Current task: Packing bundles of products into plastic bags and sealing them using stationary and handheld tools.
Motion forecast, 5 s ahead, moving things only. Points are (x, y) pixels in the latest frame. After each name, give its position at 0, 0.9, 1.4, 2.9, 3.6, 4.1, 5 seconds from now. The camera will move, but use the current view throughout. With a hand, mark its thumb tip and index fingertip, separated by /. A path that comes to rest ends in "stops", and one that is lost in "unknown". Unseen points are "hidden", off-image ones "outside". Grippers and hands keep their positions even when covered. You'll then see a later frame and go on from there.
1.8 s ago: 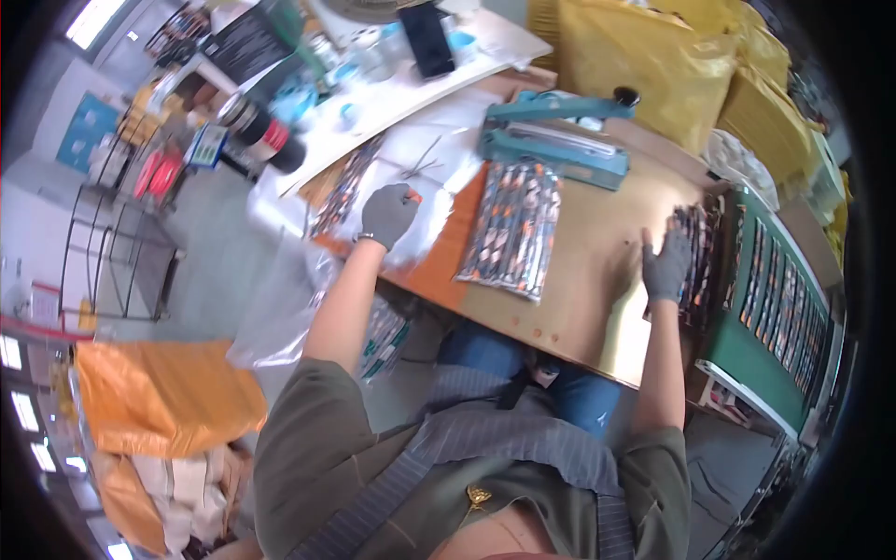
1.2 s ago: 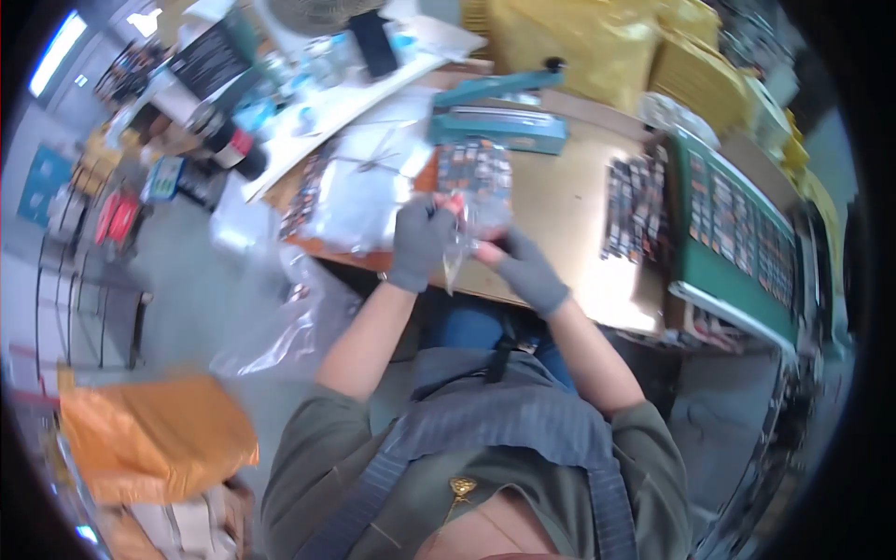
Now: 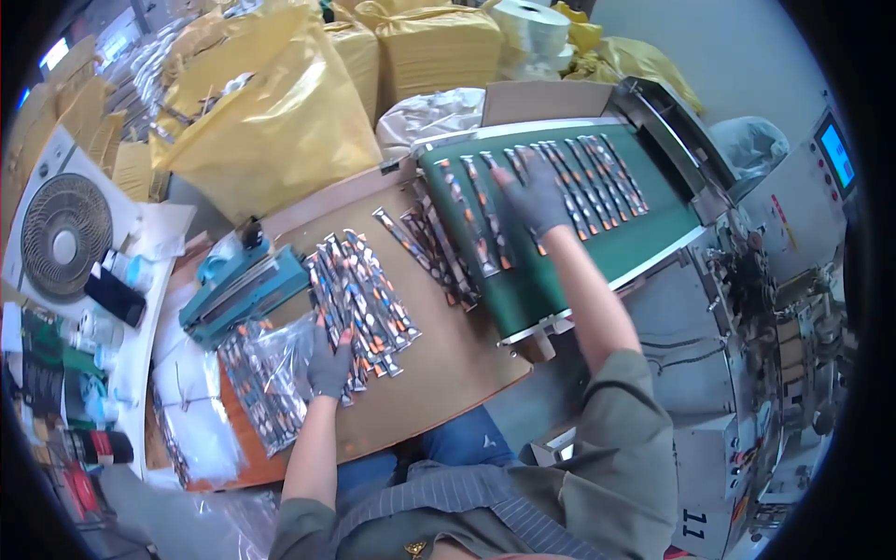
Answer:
bundle of patterned wrapped sticks: (360, 305) (378, 301) (310, 326) (405, 473) (359, 357) (257, 407) (259, 355)
small clear plastic bag: (290, 353) (290, 353) (258, 348) (374, 423) (356, 338) (265, 381) (281, 344)
left hand: (347, 333)/(322, 316) (336, 296)/(342, 300) (345, 372)/(304, 322) (382, 461)/(376, 458) (283, 320)/(288, 322) (228, 379)/(200, 326) (252, 355)/(234, 356)
right hand: (499, 174)/(527, 150) (417, 224)/(444, 227) (333, 366)/(325, 297) (400, 432)/(403, 424) (417, 273)/(418, 271) (262, 305)/(284, 311) (274, 230)/(287, 229)

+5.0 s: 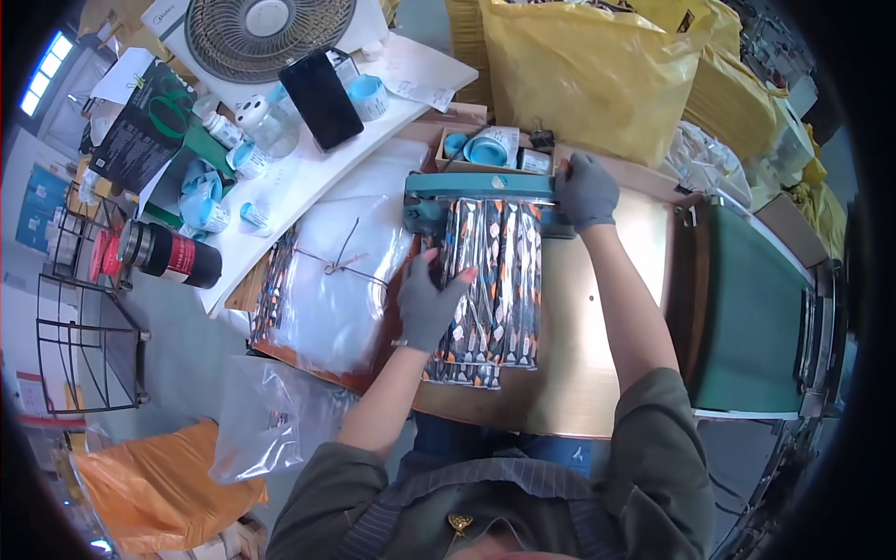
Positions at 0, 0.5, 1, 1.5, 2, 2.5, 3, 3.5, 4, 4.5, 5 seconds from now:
sealed pack of patterned sticks: (455, 367) (433, 387) (166, 468) (217, 495) (289, 442) (245, 467) (263, 471) hidden hidden hidden hidden
bundle of patterned wrapped sticks: (493, 283) (468, 291) (209, 342) (271, 460) (336, 410) (293, 424) (290, 427) hidden hidden hidden hidden
small clear plastic bag: (493, 273) (451, 313) (173, 396) (235, 481) (309, 426) (266, 447) (273, 450) hidden hidden hidden hidden
large translucent plastic sack: (277, 417) (277, 417) (295, 438) (286, 431) (298, 443) (270, 438) (275, 445) (287, 443) stops
bundle of patterned wrapped sticks: hidden hidden hidden hidden hidden hidden hidden (642, 275) (642, 275) (646, 276) (596, 291)
left hand: (469, 270)/(432, 253) (427, 308)/(436, 311) (218, 448)/(211, 453) (220, 478)/(233, 463) (245, 478)/(263, 496) (209, 460)/(222, 472) (214, 462)/(230, 473) (311, 368)/(300, 345) (500, 341)/(483, 308) (521, 340)/(500, 309) (563, 309)/(553, 275)
right hand: (565, 162)/(574, 170) (460, 347)/(463, 317) (188, 417)/(175, 373) (266, 481)/(236, 456) (306, 428)/(289, 421) (308, 430)/(300, 425) (309, 451)/(301, 445) (460, 412)/(472, 392) (525, 430)/(555, 394) (646, 279)/(685, 268) (750, 362)/(769, 364)

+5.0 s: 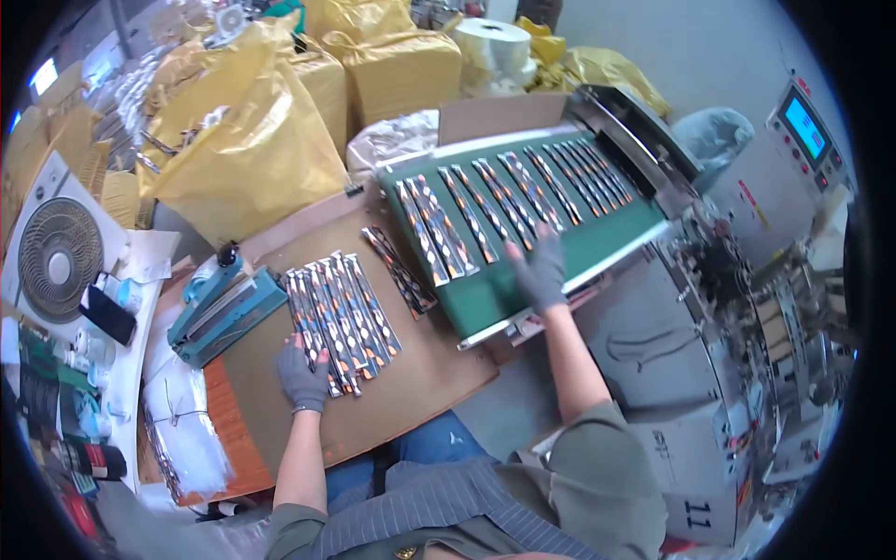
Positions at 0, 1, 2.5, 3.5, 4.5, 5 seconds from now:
bundle of patterned wrapped sticks: (340, 319) (358, 296) (341, 467) (347, 430) (276, 368) (244, 399)
small clear plastic bag: hidden hidden hidden (263, 406) (274, 361) (241, 385)
left hand: (319, 353)/(293, 336) (343, 338)/(305, 324) (299, 442)/(304, 430) (242, 396)/(251, 407) (239, 386)/(243, 386) (196, 378)/(201, 362)
right hand: (509, 247)/(541, 225) (440, 243)/(433, 216) (278, 426)/(280, 424) (290, 387)/(282, 374) (292, 312)/(290, 312) (270, 298)/(266, 287)

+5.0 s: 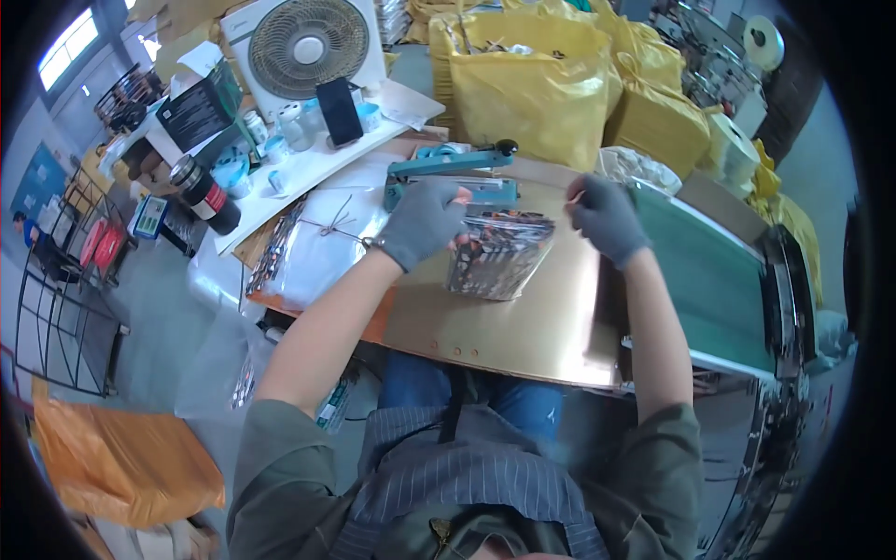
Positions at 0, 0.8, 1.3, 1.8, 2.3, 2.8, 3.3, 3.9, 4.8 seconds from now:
bundle of patterned wrapped sticks: (497, 253) (478, 294) (462, 249) (460, 251) (406, 270) stops
small clear plastic bag: (500, 244) (480, 280) (462, 243) (461, 245) (407, 266) stops
small clear plastic bag: hidden hidden hidden hidden (337, 257) (378, 275) (444, 293) (398, 311) (476, 265)
left hand: (475, 206)/(482, 201) (487, 259)/(486, 261) (466, 215)/(466, 218) (453, 242)/(453, 246) (347, 276)/(334, 271) (440, 276)/(443, 274) (450, 319)/(457, 291) (484, 329)/(471, 296) (527, 292)/(524, 272)
right hand: (576, 208)/(577, 200) (528, 147)/(531, 149) (516, 166)/(524, 173) (514, 174)/(524, 171) (506, 365)/(526, 333) (499, 308)/(492, 300) (505, 281)/(496, 265) (503, 350)/(515, 316) (526, 320)/(547, 295)

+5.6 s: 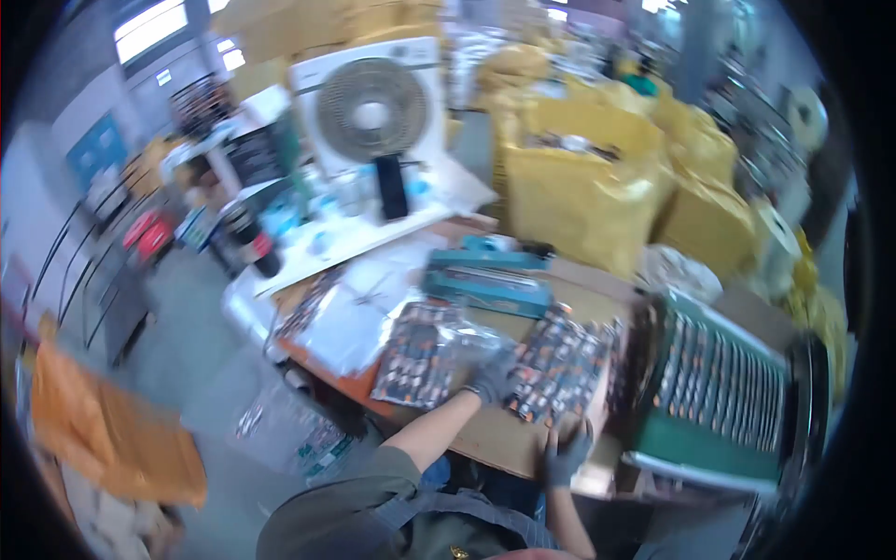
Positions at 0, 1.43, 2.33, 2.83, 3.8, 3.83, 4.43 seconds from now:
bundle of patterned wrapped sticks: (563, 367) hidden (571, 374) (578, 373) (523, 400) (516, 414) (476, 487)
small clear plastic bag: (473, 344) (473, 344) (473, 344) (473, 344) (496, 337) (500, 350) (480, 348)
left hand: (524, 372)/(520, 345) (472, 451)/(462, 420) (516, 385)/(507, 356) (545, 353)/(527, 335) (517, 437)/(535, 391) (514, 440)/(533, 399) (500, 422)/(513, 393)
right hand: (559, 433)/(590, 421) (434, 448)/(445, 412) (644, 429)/(678, 410) (622, 346)/(648, 352) (506, 412)/(540, 367) (505, 416)/(542, 370) (506, 409)/(491, 381)

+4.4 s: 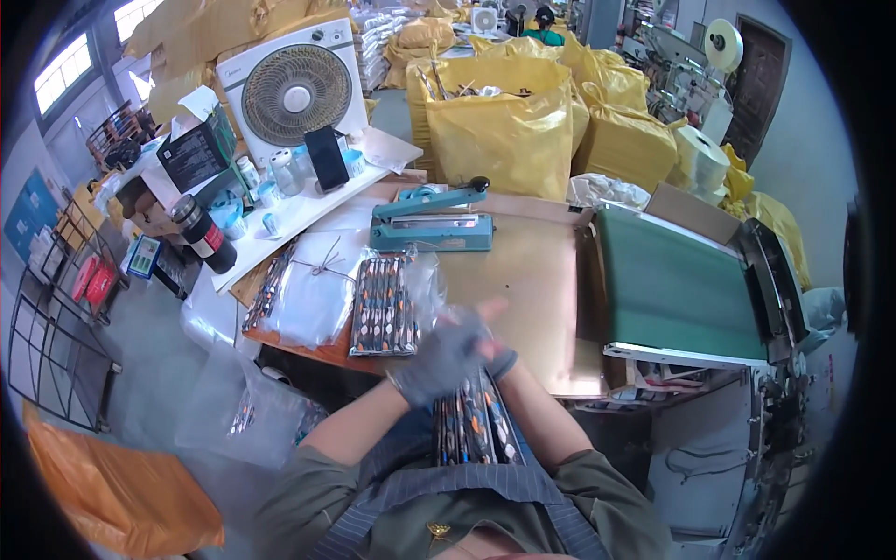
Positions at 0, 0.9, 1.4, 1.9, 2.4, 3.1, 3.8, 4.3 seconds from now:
large translucent plastic sack: (249, 409) (249, 409) (249, 409) (249, 409) (249, 409) (249, 409) (267, 414) (273, 419)
bundle of patterned wrapped sticks: (384, 304) (384, 304) (384, 304) (384, 304) (384, 304) (403, 318) (226, 297) (268, 397)
small clear plastic bag: (384, 300) (384, 300) (384, 300) (384, 300) (384, 300) (402, 317) (226, 298) (267, 398)
bundle of patterned wrapped sticks: (473, 413) (509, 273) (497, 274) (449, 304) (441, 284) (402, 269) (224, 285) (267, 399)
small clear plastic bag: (426, 291) (514, 273) (503, 273) (459, 315) (450, 315) (414, 280) (252, 243) (296, 369)
left hand: (469, 327)/(471, 298) (463, 268)/(458, 275) (478, 230)/(483, 230) (450, 280)/(447, 269) (433, 256)/(431, 257) (396, 268)/(376, 268) (198, 403)/(181, 412) (232, 449)/(237, 452)
right hand: (470, 328)/(447, 310) (555, 246)/(557, 243) (555, 223)/(563, 214) (474, 195)/(485, 195) (473, 202)/(478, 202) (425, 273)/(438, 262) (255, 288)/(247, 291) (275, 404)/(253, 398)

